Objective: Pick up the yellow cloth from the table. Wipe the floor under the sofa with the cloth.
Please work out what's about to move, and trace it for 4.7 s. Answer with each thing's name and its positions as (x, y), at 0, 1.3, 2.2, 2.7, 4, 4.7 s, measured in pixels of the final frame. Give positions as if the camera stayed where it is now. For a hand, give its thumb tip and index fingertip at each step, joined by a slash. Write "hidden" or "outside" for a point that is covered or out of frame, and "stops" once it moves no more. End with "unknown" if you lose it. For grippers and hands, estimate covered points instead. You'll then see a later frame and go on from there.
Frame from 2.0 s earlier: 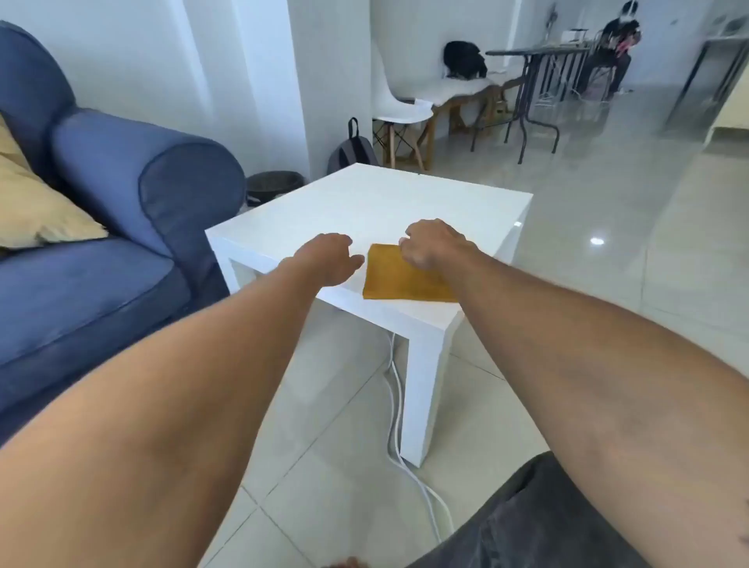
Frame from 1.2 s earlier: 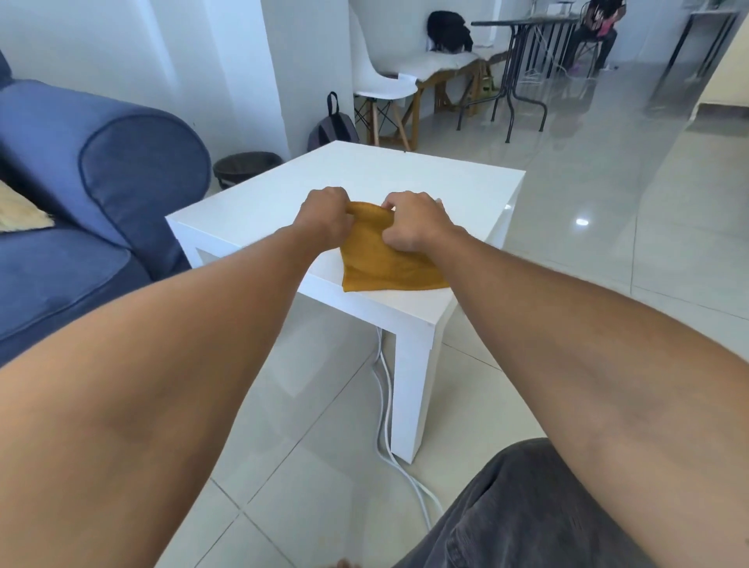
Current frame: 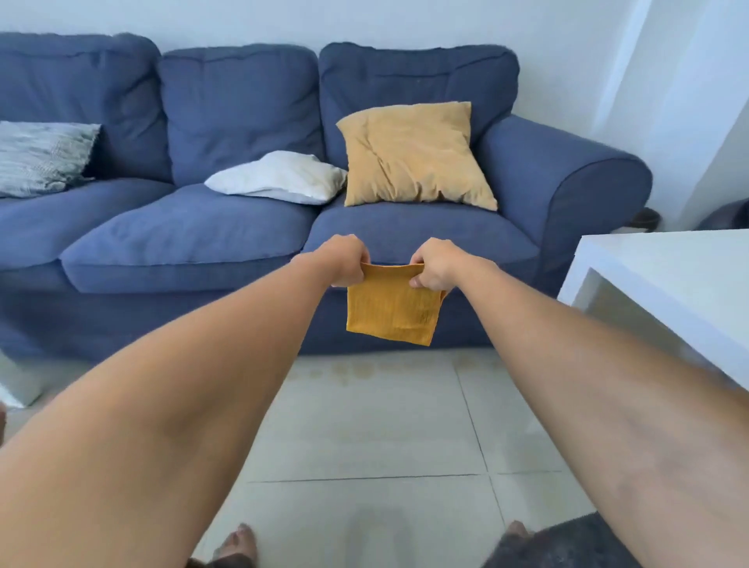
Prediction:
folded yellow cloth: (393, 303) (307, 382) (307, 410) (317, 370) (318, 376) (375, 437)
left hand: (351, 275)/(360, 280) (303, 378)/(292, 367) (327, 406)/(317, 385) (335, 363)/(323, 350) (338, 370)/(324, 357) (398, 435)/(386, 411)
right hand: (408, 283)/(410, 282) (353, 408)/(362, 397) (370, 407)/(376, 393) (374, 405)/(378, 391) (432, 409)/(441, 396) (447, 412)/(450, 403)

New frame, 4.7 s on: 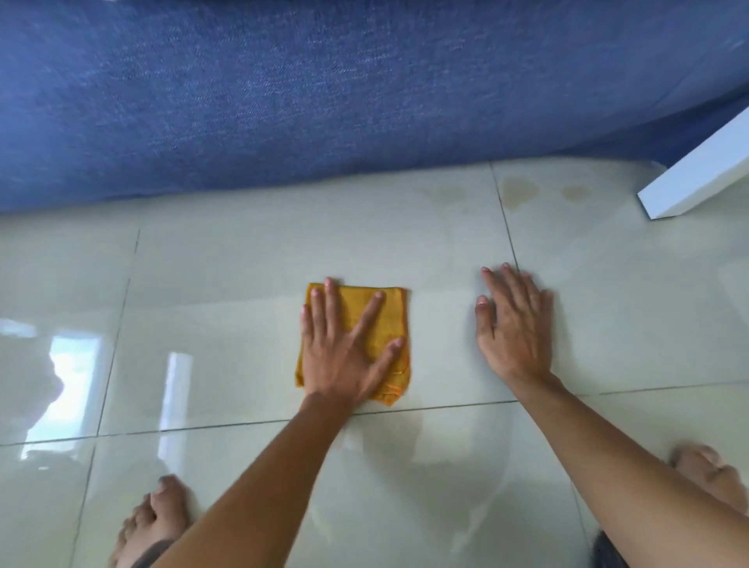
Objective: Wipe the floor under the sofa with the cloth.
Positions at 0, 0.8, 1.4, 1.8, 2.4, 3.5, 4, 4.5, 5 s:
folded yellow cloth: (355, 341) (414, 205) (401, 331) (381, 221) (519, 271) (554, 203) (577, 318) (364, 359) (173, 339)
left hand: (394, 340)/(372, 295) (454, 203)/(431, 173) (442, 338)/(425, 288) (421, 218)/(393, 186) (567, 284)/(551, 239) (606, 210)/(581, 172) (635, 335)/(615, 283) (412, 361)/(384, 308) (216, 326)/(181, 287)
right hand: (487, 298)/(490, 273) (527, 300)/(537, 271) (579, 321)/(587, 293) (587, 319)/(601, 293) (595, 316)/(597, 291) (653, 326)/(665, 310) (656, 331)/(654, 307) (440, 337)/(446, 305) (330, 329)/(343, 300)

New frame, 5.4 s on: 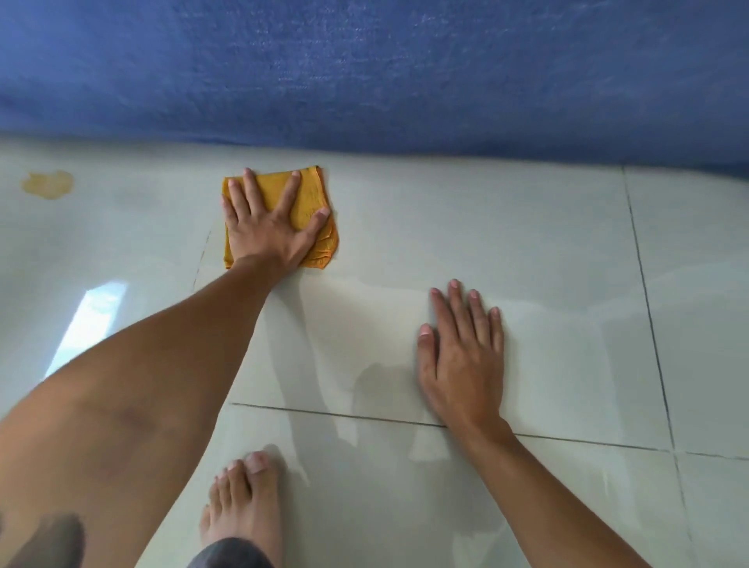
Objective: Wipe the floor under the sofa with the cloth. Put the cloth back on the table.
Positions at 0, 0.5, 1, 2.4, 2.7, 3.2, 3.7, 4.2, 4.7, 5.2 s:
folded yellow cloth: (280, 219) (449, 204) (643, 231) (349, 347) (329, 344) (328, 342) (323, 303) hidden hidden hidden
left hand: (324, 211)/(290, 174) (500, 204)/(466, 162) (710, 242)/(676, 190) (399, 349)/(371, 288) (359, 324)/(338, 274) (286, 284)/(285, 269) (220, 263)/(244, 252) unknown
right hand: (432, 327)/(442, 293) (583, 315)/(593, 282) outside (443, 325)/(456, 286) (382, 310)/(390, 285) (373, 297)/(375, 286) (398, 283)/(388, 289) unknown

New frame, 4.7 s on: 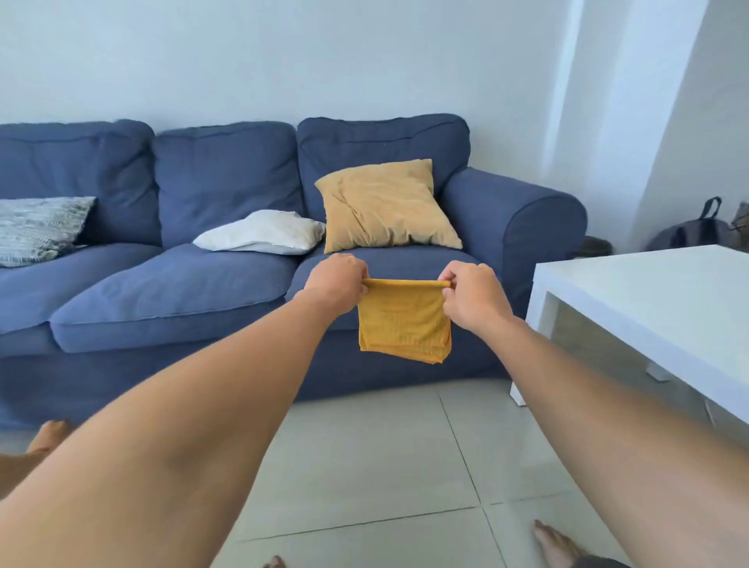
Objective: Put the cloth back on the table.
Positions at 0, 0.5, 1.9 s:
folded yellow cloth: (404, 320) (582, 307) outside
left hand: (362, 283)/(362, 277) (529, 261)/(527, 259) outside
right hand: (448, 289)/(440, 289) (651, 277)/(646, 271) outside

